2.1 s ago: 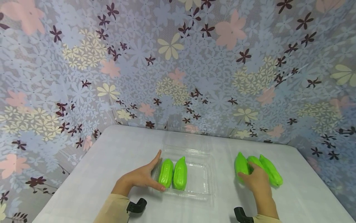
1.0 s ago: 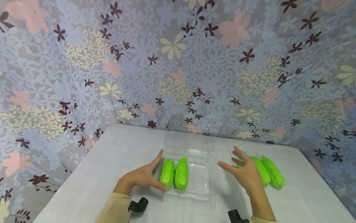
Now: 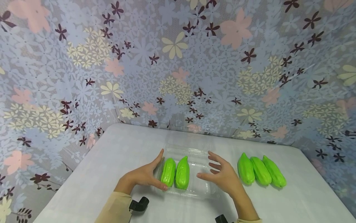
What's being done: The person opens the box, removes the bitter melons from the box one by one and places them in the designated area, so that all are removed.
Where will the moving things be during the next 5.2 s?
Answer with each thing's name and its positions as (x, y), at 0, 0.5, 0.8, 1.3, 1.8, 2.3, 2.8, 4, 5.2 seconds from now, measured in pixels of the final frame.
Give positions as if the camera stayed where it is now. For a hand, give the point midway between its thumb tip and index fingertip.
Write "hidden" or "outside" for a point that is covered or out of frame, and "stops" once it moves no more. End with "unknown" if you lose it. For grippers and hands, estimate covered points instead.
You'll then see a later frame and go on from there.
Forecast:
green bitter melon: (182, 173) (182, 173) (182, 173) (182, 173) (182, 173) (182, 173) (182, 173) (183, 171) (204, 164)
right hand: (207, 160) (197, 166) (193, 168) (188, 171) (185, 173) (184, 173) (184, 174) (186, 171) (207, 165)

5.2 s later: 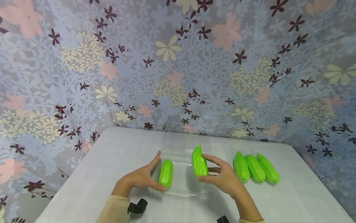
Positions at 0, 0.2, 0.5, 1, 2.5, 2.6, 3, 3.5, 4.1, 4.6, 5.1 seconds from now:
green bitter melon: (200, 163) (204, 166) (216, 168) (229, 175) (281, 203) stops
right hand: (203, 164) (209, 166) (220, 168) (234, 174) (284, 200) (285, 201) (286, 202) (297, 189) (280, 178) (247, 173) (215, 172)

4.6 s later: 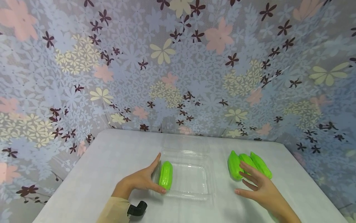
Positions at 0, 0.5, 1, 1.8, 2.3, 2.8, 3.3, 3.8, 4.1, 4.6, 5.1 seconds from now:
green bitter melon: (166, 176) (166, 176) (166, 176) (166, 176) (164, 176) (164, 176) (164, 176) (165, 175) (168, 173) (185, 169) (202, 171)
right hand: (241, 172) (210, 171) (188, 171) (173, 170) (169, 172) (169, 173) (168, 172) (169, 171) (173, 168) (188, 166) (206, 168)

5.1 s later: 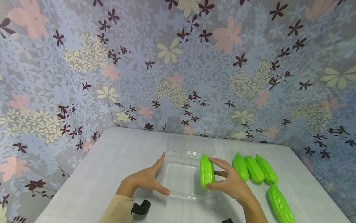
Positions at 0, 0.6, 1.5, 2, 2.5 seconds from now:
green bitter melon: (207, 172) (232, 182) (261, 203) (263, 205) (262, 206)
right hand: (211, 169) (236, 178) (264, 195) (264, 200) unknown

